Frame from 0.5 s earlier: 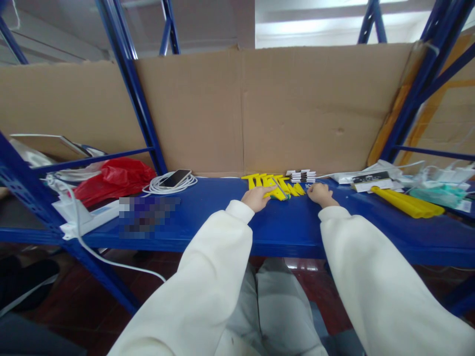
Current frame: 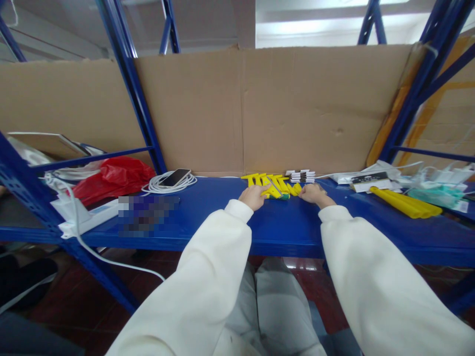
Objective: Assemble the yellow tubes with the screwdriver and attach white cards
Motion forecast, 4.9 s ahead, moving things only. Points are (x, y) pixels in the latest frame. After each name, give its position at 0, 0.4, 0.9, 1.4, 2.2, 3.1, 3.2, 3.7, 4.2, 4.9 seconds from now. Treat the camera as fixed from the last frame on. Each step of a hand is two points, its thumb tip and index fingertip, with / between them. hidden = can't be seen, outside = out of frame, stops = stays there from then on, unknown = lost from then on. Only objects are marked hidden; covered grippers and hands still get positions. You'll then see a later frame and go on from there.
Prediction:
yellow T-shaped tube handle: (268, 191) (269, 189) (269, 190) (268, 188) (268, 188) (268, 185) (267, 185) (268, 186) (267, 185) (263, 201)
left hand: (264, 195)/(270, 184) (263, 195)/(269, 185) (265, 195)/(270, 184) (265, 194)/(269, 183) (265, 195)/(270, 183) (266, 192)/(269, 180) (266, 192)/(269, 180) (264, 193)/(269, 177) (263, 194)/(275, 180) (273, 191)/(269, 178)
right hand: (299, 194)/(299, 195) (274, 188)/(276, 190) (273, 191)/(274, 193) (272, 189)/(274, 191) (273, 190)/(274, 191) (272, 186)/(274, 185) (273, 185)/(275, 184) (275, 185)/(277, 177) (281, 173)/(281, 175) (315, 189)/(313, 189)

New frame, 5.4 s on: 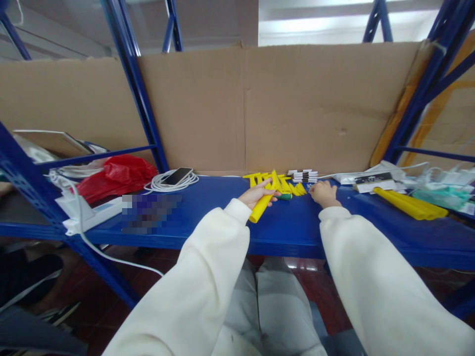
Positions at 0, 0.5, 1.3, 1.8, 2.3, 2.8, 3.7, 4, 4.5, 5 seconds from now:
green and yellow screwdriver: (285, 197) (285, 197) (285, 197) (285, 197) (285, 197) (280, 196) (298, 176) (298, 174) stops
left hand: (276, 191)/(271, 178) (275, 192)/(272, 178) (277, 195)/(275, 179) (279, 193)/(277, 178) (278, 189)/(277, 174) (264, 184)/(258, 171) (268, 191)/(265, 179) (269, 191)/(264, 180) (267, 193)/(267, 182) (268, 193)/(268, 183)
right hand: (311, 191)/(308, 193) (284, 177)/(286, 180) (279, 180)/(283, 182) (280, 177)/(283, 176) (281, 173)/(282, 174) (283, 200)/(286, 193) (301, 163)/(305, 169) (305, 162)/(308, 169) stops

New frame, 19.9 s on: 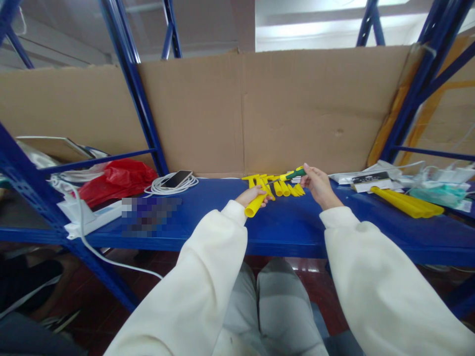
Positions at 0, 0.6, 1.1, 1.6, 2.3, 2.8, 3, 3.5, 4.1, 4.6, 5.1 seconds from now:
green and yellow screwdriver: (290, 175) (294, 173) (292, 177) (289, 186) (279, 196) stops
left hand: (265, 194)/(267, 186) (267, 190)/(267, 181) (261, 184)/(255, 174) (262, 187)/(253, 174) (267, 191)/(256, 180) (262, 192)/(259, 182) (256, 191)/(259, 185) (259, 190)/(264, 184) (266, 192)/(271, 186) (267, 193)/(271, 189) (266, 192)/(269, 190)
right hand: (302, 161)/(302, 172) (310, 157)/(310, 170) (300, 161)/(303, 171) (294, 173)/(295, 178) (290, 191)/(290, 194) (292, 190)/(293, 192) (293, 187)/(292, 191) (304, 173)/(307, 170) (298, 173)/(307, 169) (298, 175)/(305, 174) (306, 174)/(309, 172)

